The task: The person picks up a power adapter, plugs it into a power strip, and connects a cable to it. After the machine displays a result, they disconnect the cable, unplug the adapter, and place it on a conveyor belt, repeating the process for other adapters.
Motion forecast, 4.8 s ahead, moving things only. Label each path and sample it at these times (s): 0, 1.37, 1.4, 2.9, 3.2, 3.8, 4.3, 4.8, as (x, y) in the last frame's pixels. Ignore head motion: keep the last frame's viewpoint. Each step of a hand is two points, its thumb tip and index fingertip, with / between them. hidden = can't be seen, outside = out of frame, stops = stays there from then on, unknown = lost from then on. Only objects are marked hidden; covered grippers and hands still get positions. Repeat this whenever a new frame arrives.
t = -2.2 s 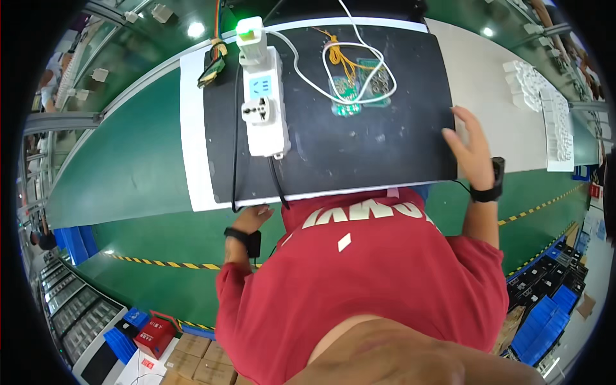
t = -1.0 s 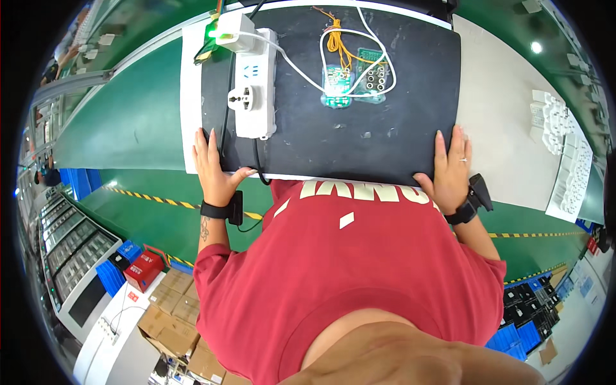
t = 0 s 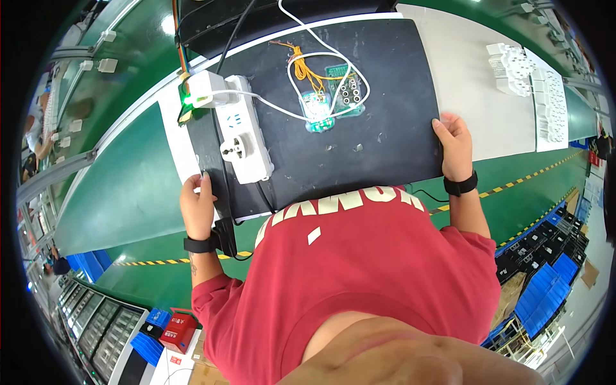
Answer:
white power adapter: (208, 90) (208, 90) (208, 90) (212, 86) (120, 85) (89, 126) (68, 163) (68, 163)
white power adapter: hidden hidden hidden hidden hidden outside outside (230, 143)
white test cable with green LED plug: (284, 111) (284, 111) (284, 111) (280, 76) (287, 129) stops
black work mat: (320, 123) (311, 124) (311, 123) (311, 110) stops
left hand: (207, 177)/(201, 178) (205, 153)/(189, 136) (202, 153)/(186, 137) (232, 102)/(219, 68) (151, 80)/(117, 61) (155, 35)/(157, 27) (142, 34)/(146, 20) (216, 159)/(217, 95)
right hand: (435, 122)/(434, 115) (397, 136)/(396, 91) (399, 135)/(396, 92) (266, 89)/(264, 69) (404, 19)/outside outside outside (255, 145)/(235, 142)

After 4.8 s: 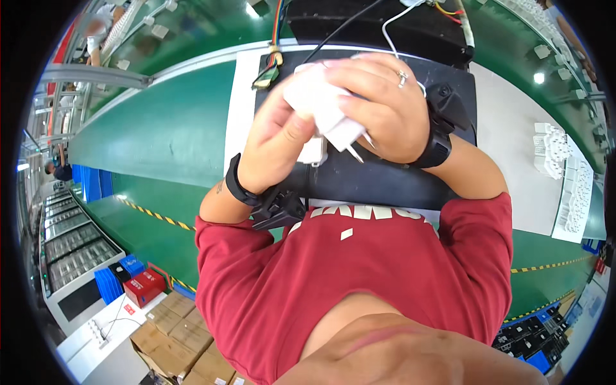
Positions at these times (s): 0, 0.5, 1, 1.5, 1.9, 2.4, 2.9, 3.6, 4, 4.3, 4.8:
white power adapter: (320, 106) (274, 94) (291, 111) (309, 123) (307, 124) (298, 130) (294, 129) (301, 137) stops
white power adapter: hidden hidden hidden hidden hidden hidden hidden (498, 12) (325, 59) (305, 46) (308, 45)
white test cable with green LED plug: (387, 34) (321, 92) (356, 71) (330, 109) (325, 115) (305, 141) (349, 135) stops
left hand: (303, 112)/(320, 66) (281, 107)/(264, 66) (302, 131)/(287, 79) (319, 141)/(308, 105) (318, 139)/(308, 105) (304, 136)/(303, 109) (311, 155)/(298, 113) (205, 74)/(237, 49) (239, 35)/(267, 30) (283, 37)/(298, 25) (308, 74)/(304, 41)
right hand: (338, 119)/(337, 100) (327, 99)/(332, 87) (338, 87)/(334, 71) (304, 121)/(308, 109) (299, 125)/(306, 113) (302, 138)/(299, 128) (469, 21)/(463, 12) (480, 7)/(490, 2) (346, 63)/(323, 51) (326, 54)/(302, 53) (328, 68)/(304, 68)

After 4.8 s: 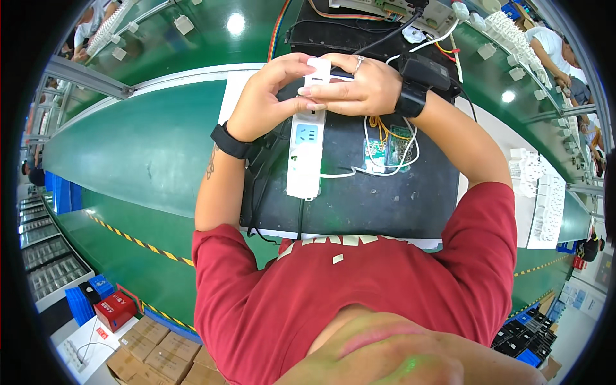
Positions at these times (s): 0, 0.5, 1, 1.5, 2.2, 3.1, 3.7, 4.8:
white power adapter: (317, 75) (313, 90) (314, 92) (313, 97) (313, 94) (318, 96) stops
white power adapter: hidden hidden hidden hidden hidden hidden (482, 39) (297, 145)
white test cable with green LED plug: (353, 170) (353, 170) (314, 172) (327, 84) (326, 101) (353, 131) stops
left hand: (311, 106)/(312, 69) (312, 116)/(309, 81) (311, 115)/(310, 70) (313, 113)/(312, 79) (291, 195)/(302, 138) (235, 14)/(239, 12) (242, 11)/(248, 0) (306, 160)/(291, 118)
right hand: (331, 100)/(311, 99) (337, 159)/(328, 132) (305, 172)/(306, 162) (311, 84)/(305, 76) (313, 100)/(308, 94) (459, 48)/(470, 47) (470, 36)/(477, 40) (386, 123)/(406, 71)

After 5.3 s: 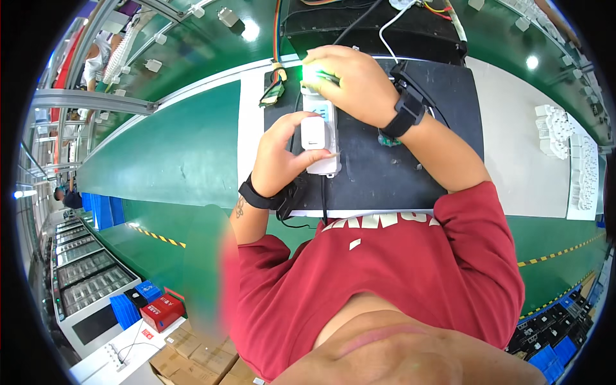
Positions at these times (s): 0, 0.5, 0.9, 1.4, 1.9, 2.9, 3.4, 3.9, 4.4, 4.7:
white power adapter: hidden hidden hidden hidden hidden hidden (480, 14) (251, 40) (300, 67) (306, 69)
white test cable with green LED plug: (325, 77) (319, 76) (326, 61) (327, 125) (327, 144) (357, 139) stops
left hand: (328, 156)/(315, 117) (331, 151)/(318, 117) (332, 150)/(319, 115) (330, 143)/(320, 114) (289, 104)/(296, 68) (259, 18)/(258, 15) (258, 16)/(254, 7) (231, 43)/(234, 19) (295, 75)/(302, 50) (303, 80)/(315, 56)
right hand: (312, 84)/(309, 67) (317, 81)/(314, 65) (309, 74)/(312, 68) (321, 132)/(320, 125) (320, 148)/(317, 131) outside (470, 23)/(489, 8) (330, 36)/(316, 11) (368, 83)/(357, 68) (358, 89)/(345, 77)

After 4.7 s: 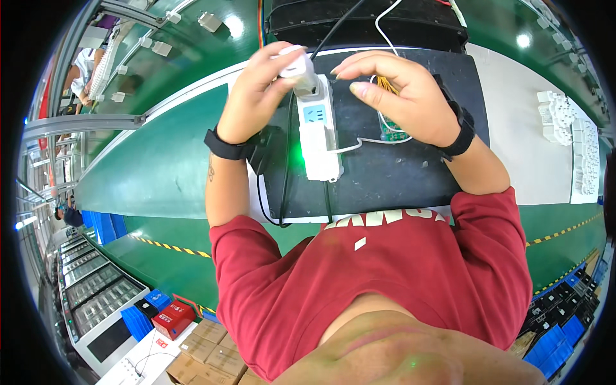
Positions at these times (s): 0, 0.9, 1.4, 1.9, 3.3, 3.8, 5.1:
white power adapter: (317, 151) (317, 151) (317, 151) (317, 151) (179, 77) hidden outside
white power adapter: (298, 70) (312, 76) (305, 77) (304, 74) (302, 82) (307, 77) (307, 77)
white test cable with green LED plug: (359, 142) (304, 153) (327, 100) (326, 59) (307, 87) (357, 104) (357, 104)
left hand: (296, 81)/(307, 53) (310, 159)/(296, 54) (316, 154)/(306, 58) (320, 158)/(283, 60) (195, 88)/(180, 72) (217, 14)/(221, 8) (223, 51)/(229, 38)
right hand: (359, 90)/(344, 77) (308, 150)/(311, 141) (323, 110)/(319, 96) (303, 70)/(302, 57) (306, 89)/(303, 76) (345, 124)/(335, 53) (501, 35)/(500, 17)

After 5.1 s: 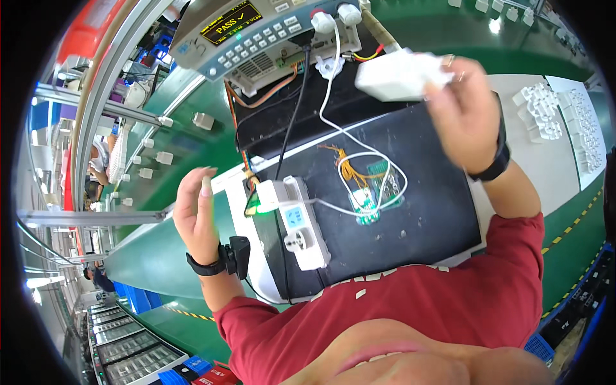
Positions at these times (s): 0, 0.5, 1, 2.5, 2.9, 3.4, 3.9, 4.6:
white power adapter: (399, 77) (192, 241) (279, 237) (283, 242) (285, 247) (288, 246) (295, 246) (302, 241)
white test cable with green LED plug: (327, 205) (327, 205) (327, 205) (336, 219) (330, 220) (323, 222) (315, 223) (304, 229)
left hand: (203, 188)/(205, 171) (190, 261)/(162, 218) (295, 250)/(265, 224) (290, 253)/(260, 233) (306, 254)/(270, 243) (299, 265)/(280, 223) (320, 261)/(294, 226) (315, 249)/(293, 218)
right hand: (427, 86)/(422, 61) (259, 215)/(232, 208) (292, 197)/(280, 190) (272, 198)/(273, 190) (279, 204)/(282, 196) (268, 208)/(260, 202) (252, 207)/(257, 199) (284, 254)/(280, 247)

